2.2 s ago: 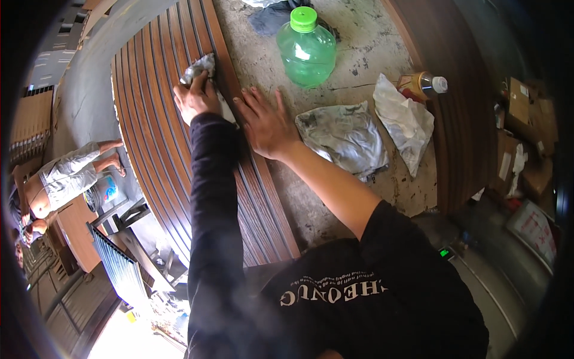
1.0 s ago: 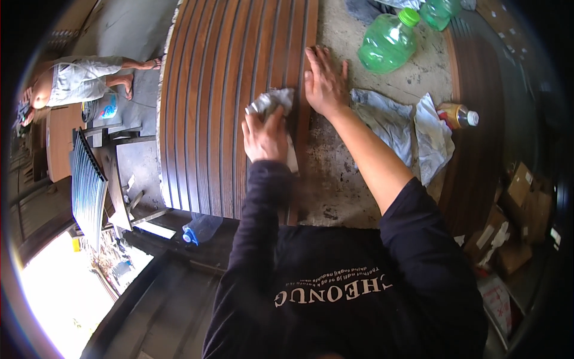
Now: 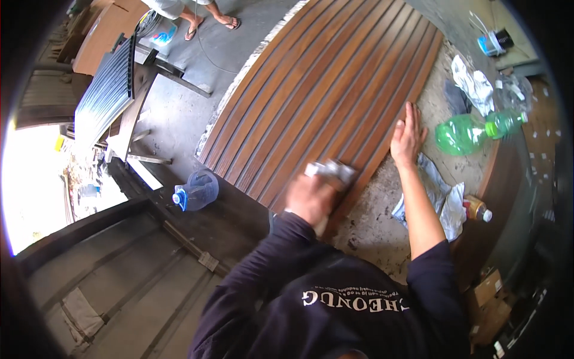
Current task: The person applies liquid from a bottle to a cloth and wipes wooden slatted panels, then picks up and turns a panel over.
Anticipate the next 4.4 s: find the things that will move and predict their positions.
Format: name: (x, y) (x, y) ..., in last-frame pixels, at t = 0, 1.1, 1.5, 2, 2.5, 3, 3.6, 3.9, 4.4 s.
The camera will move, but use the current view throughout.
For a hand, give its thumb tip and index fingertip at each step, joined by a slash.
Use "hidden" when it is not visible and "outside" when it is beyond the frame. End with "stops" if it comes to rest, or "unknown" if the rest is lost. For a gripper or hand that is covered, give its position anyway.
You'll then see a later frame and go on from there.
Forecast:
brown slatted wooden panel: (323, 94) (323, 94) (323, 94) (323, 94) (323, 94) (323, 94) (323, 94) (323, 94) (333, 81)
stained white wiping cloth: (328, 173) (296, 74) (324, 38) (372, 109) (399, 85) outside (405, 5) (384, 36) (226, 108)
left hand: (299, 169)/(295, 158) (296, 89)/(299, 84) (324, 59)/(326, 48) (358, 107)/(367, 98) (384, 74)/(393, 70) outside (406, 14)/(409, 12) (375, 45)/(385, 39) (226, 127)/(229, 111)
right hand: (398, 120)/(408, 103) (397, 123)/(408, 110) (391, 117)/(402, 104) (395, 120)/(413, 117) (389, 117)/(412, 118) (410, 91)/(423, 92) (406, 69)/(418, 71) (408, 66)/(418, 66) (385, 87)/(412, 85)

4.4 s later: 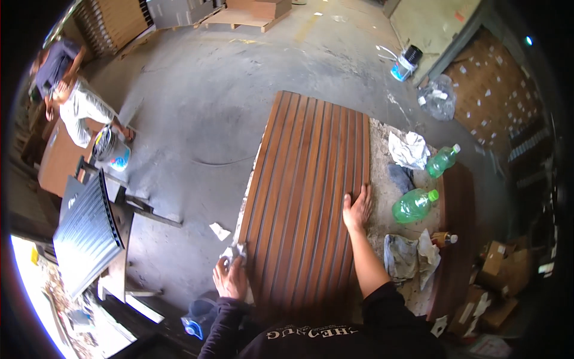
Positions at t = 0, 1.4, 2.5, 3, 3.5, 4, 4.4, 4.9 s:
brown slatted wooden panel: (307, 206) (254, 279) (233, 279) (212, 309) (208, 311) (216, 297) (192, 304) (270, 302)
stained white wiping cloth: (234, 257) (82, 300) (186, 284) (146, 295) (202, 278) (232, 268) (139, 313) (143, 330)
left hand: (239, 272)/(239, 259) (105, 320)/(86, 302) (188, 290)/(190, 282) (124, 293)/(132, 280) (188, 273)/(196, 268) (218, 258)/(226, 259) (126, 309)/(134, 302) (148, 326)/(139, 323)
right hand: (348, 196)/(367, 185) (242, 252)/(251, 214) (301, 218)/(319, 186) (270, 260)/(286, 236) (237, 273)/(251, 243) (271, 245)/(281, 214) (229, 263)/(238, 233) (307, 243)/(339, 199)

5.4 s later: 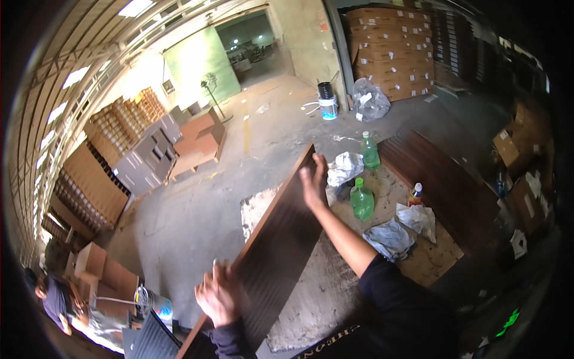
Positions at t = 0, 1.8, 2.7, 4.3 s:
brown slatted wooden panel: (274, 256) (263, 278) (151, 307) (225, 263)
stained white wiping cloth: (224, 269) outside hidden (167, 343)
left hand: (226, 269)/(220, 273) outside/(152, 355) unknown
right hand: (298, 175)/(311, 159) (237, 304)/(233, 276) (186, 276)/(200, 241) (264, 276)/(263, 269)

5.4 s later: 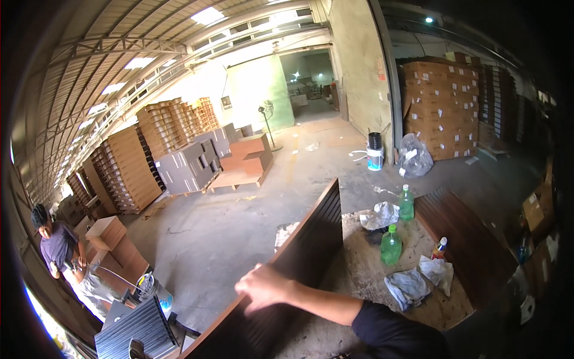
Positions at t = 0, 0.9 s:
brown slatted wooden panel: (287, 292) (244, 332)
stained white wiping cloth: (136, 348) outside
left hand: (148, 352)/(144, 342) outside
right hand: (248, 313)/(247, 293) (242, 316)/(232, 302)

